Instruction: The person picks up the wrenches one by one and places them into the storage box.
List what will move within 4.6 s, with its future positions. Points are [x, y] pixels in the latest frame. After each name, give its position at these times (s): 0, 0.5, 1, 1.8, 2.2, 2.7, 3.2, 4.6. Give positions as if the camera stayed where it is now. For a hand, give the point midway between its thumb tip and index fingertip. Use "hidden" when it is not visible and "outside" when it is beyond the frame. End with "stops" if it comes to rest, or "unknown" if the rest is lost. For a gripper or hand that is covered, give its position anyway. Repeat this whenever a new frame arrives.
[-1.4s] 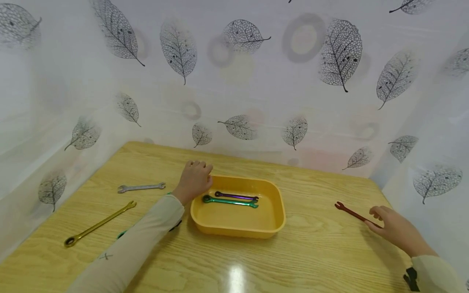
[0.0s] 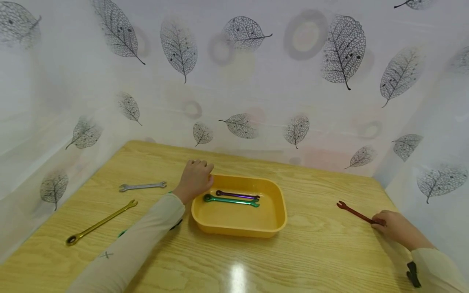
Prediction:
red wrench: [361, 216] [362, 216] [361, 216] [361, 213] [360, 212] [363, 210] [360, 205] [338, 181]
right hand: [372, 225] [373, 225] [374, 225] [371, 224] [373, 221] [374, 219] [372, 214] [350, 190]

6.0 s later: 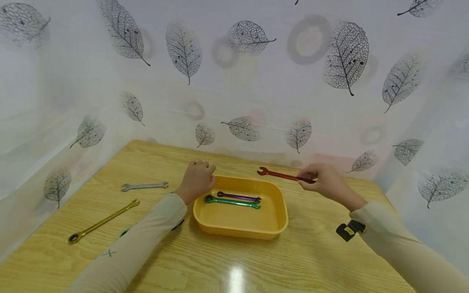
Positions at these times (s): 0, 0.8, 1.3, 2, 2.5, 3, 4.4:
red wrench: [287, 177] [253, 185] [240, 192] [230, 197] [226, 199] [225, 199] [227, 207]
right hand: [299, 183] [266, 190] [251, 195] [240, 200] [235, 202] [233, 202] [236, 208]

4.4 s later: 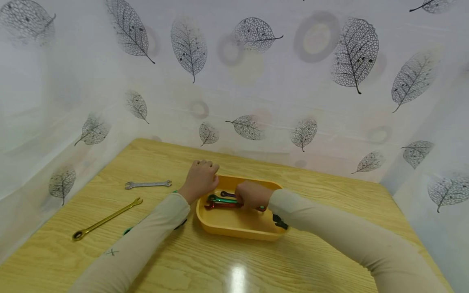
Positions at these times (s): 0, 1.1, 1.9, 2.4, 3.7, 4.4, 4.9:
right hand: [242, 208] [244, 209] [243, 210] [244, 210] [272, 178] [284, 179] [286, 182]

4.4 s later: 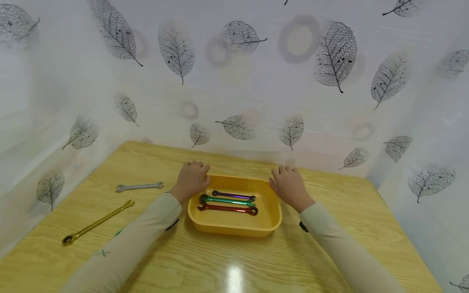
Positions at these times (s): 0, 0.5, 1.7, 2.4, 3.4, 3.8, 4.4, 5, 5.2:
left hand: [206, 175] [206, 175] [206, 176] [206, 175] [196, 179] [175, 187] [156, 202] [151, 209] [150, 209]
right hand: [273, 177] [274, 180] [268, 183] stops

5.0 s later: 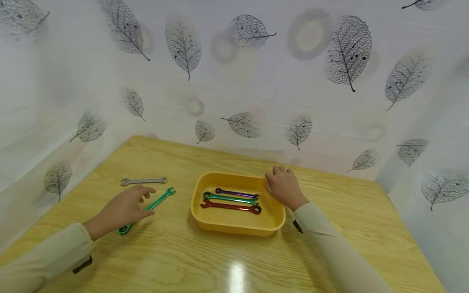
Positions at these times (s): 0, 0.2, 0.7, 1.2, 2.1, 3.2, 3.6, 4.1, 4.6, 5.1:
left hand: [154, 205] [154, 205] [151, 209] [147, 213] [146, 215] [144, 216] [145, 216] [145, 216] stops

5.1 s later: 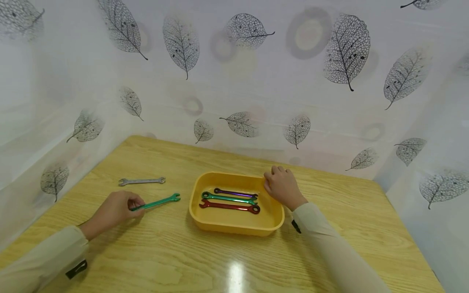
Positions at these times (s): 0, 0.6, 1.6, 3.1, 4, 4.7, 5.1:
green wrench: [151, 205] [151, 202] [159, 186] [194, 183] [212, 184] [228, 191] [235, 197]
left hand: [143, 212] [142, 207] [147, 192] [182, 188] [202, 189] [219, 194] [226, 199]

